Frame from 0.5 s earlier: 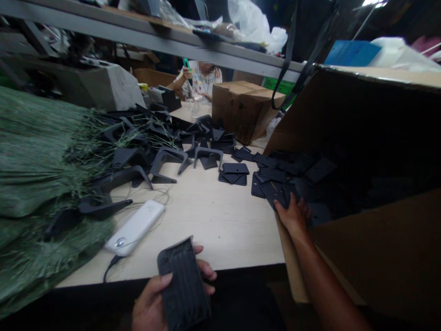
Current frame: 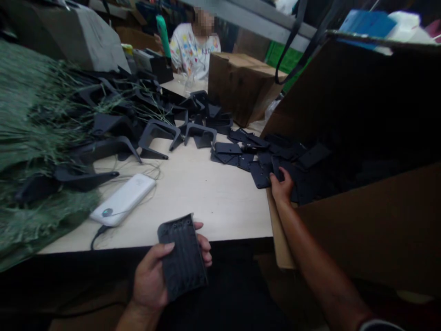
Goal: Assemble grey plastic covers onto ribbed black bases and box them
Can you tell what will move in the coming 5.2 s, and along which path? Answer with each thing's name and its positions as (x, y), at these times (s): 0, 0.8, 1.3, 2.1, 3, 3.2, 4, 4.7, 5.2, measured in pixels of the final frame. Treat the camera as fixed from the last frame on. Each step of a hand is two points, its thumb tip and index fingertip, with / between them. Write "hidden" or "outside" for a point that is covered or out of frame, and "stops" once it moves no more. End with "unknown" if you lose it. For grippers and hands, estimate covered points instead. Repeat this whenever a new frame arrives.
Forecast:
ribbed black plastic base: (183, 257) (177, 272) (174, 245) (164, 236) (156, 235) (154, 238) (154, 244) (158, 262) (167, 251)
grey plastic cover with keyhole: (277, 171) (228, 190) (220, 191) (184, 222) (174, 227) (173, 231) (174, 255) stops
left hand: (176, 244)/(199, 227) (152, 238)/(205, 246) (131, 226)/(179, 212) (137, 212)/(168, 201) (139, 215)/(169, 204) (140, 222)/(172, 206) (144, 216)/(152, 218) (158, 218)/(160, 218) (146, 226)/(135, 258)
right hand: (273, 173)/(279, 167) (229, 187)/(229, 180) (221, 203)/(220, 186) (188, 246)/(184, 212) (174, 258)/(171, 224) (172, 258)/(176, 216) (165, 257)/(170, 245) (165, 264)/(173, 251) (177, 234)/(181, 236)

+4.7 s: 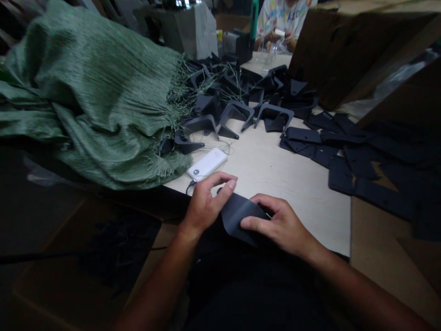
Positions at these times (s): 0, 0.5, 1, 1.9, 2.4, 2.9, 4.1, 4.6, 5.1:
ribbed black plastic base: (236, 219) (243, 214) (251, 217) (232, 199) (233, 205) (233, 204) (238, 205) (260, 226) (255, 219)
grey plastic cover with keyhole: (246, 220) (245, 220) (254, 222) (233, 215) (239, 221) (238, 218) (245, 220) (265, 224) (257, 216)
left hand: (240, 184)/(239, 185) (232, 187)/(219, 208) (236, 199)/(230, 217) (210, 180)/(231, 188) (228, 185)/(237, 187) (224, 185)/(235, 187) (228, 185)/(238, 185) (222, 188)/(231, 197) (236, 202)/(227, 212)
right hand: (241, 222)/(244, 216) (253, 203)/(253, 206) (248, 191)/(263, 209) (238, 220)/(240, 224) (240, 211)/(232, 209) (231, 230)/(231, 196) (244, 219)/(238, 198) (264, 203)/(261, 217) (285, 186)/(280, 187)

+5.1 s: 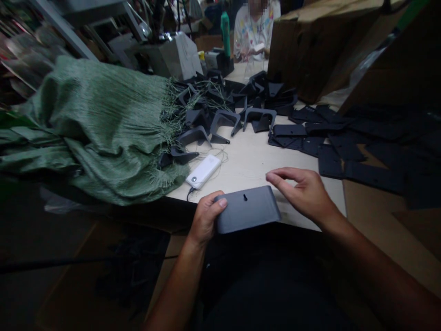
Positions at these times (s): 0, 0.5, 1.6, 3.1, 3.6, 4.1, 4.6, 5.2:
ribbed black plastic base: (246, 211) (256, 205) (247, 235) hidden hidden hidden hidden hidden
grey plastic cover with keyhole: (247, 208) (258, 206) (255, 247) hidden hidden hidden hidden hidden
ribbed black plastic base: (184, 157) (184, 157) (184, 157) (184, 157) (184, 157) (184, 146) (184, 131) (150, 77)
left hand: (226, 198)/(221, 209) (235, 217)/(243, 210) unknown
right hand: (267, 177)/(266, 180) (270, 197)/(257, 201) (256, 254)/(248, 241) unknown

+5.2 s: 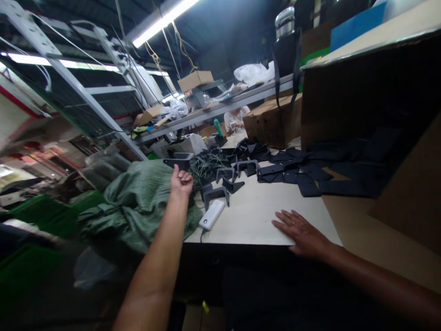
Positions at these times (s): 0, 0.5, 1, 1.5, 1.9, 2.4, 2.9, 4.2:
ribbed black plastic base: (179, 163) (208, 169) (172, 196) (124, 219) (121, 215) (155, 185) (207, 193) (265, 188)
left hand: (180, 162)/(180, 176) (205, 164)/(205, 175) (171, 193)/(162, 198) (132, 217)/(119, 218) (118, 218)/(112, 222) (146, 192)/(144, 195) (204, 191)/(200, 196) (253, 184)/(255, 194)

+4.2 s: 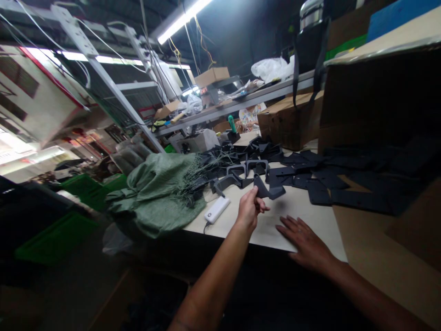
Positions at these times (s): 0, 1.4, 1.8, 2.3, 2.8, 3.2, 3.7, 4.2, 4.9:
ribbed black plastic base: (269, 190) (211, 166) (227, 169) (244, 203) (240, 225) (240, 218) (239, 223) (239, 222) (244, 203)
ribbed black plastic base: (242, 182) (242, 182) (242, 182) (242, 182) (240, 182) (235, 163) (245, 159) (242, 182) (240, 186)
left hand: (257, 186)/(258, 195) (203, 165)/(205, 172) (213, 170)/(217, 180) (228, 200)/(234, 210) (222, 217)/(230, 230) (224, 214)/(230, 225) (220, 216)/(230, 225) (217, 213)/(227, 225) (227, 198)/(233, 203)
right hand: (296, 252)/(276, 227) (300, 253)/(275, 226) (300, 254)/(275, 227) (265, 196)/(264, 188) (246, 180)/(241, 177) (237, 153)/(238, 155) (252, 157)/(255, 159) (247, 182)/(248, 180) (253, 191)/(252, 193)

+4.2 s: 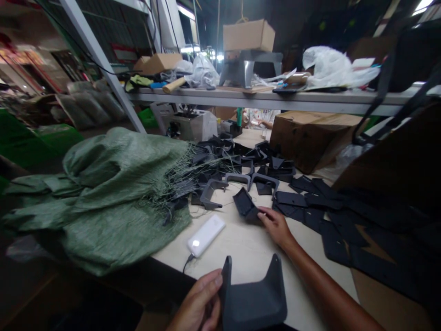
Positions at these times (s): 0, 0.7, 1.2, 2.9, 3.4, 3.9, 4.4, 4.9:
ribbed black plastic base: (254, 299) (260, 259) (265, 256) hidden (251, 290) (250, 276) (248, 271) (245, 256)
grey plastic cover with keyhole: hidden hidden hidden (388, 240) (360, 227) (288, 248) (291, 248) (256, 255)
left hand: (220, 276)/(228, 287) (234, 242)/(243, 254) (261, 257)/(262, 247) unknown
right hand: (259, 214)/(258, 208) (277, 245)/(268, 238) (274, 259)/(259, 263) (400, 263)/(399, 241) (377, 245)/(369, 220) (286, 267)/(283, 235) (287, 261)/(287, 237) (248, 274)/(254, 242)

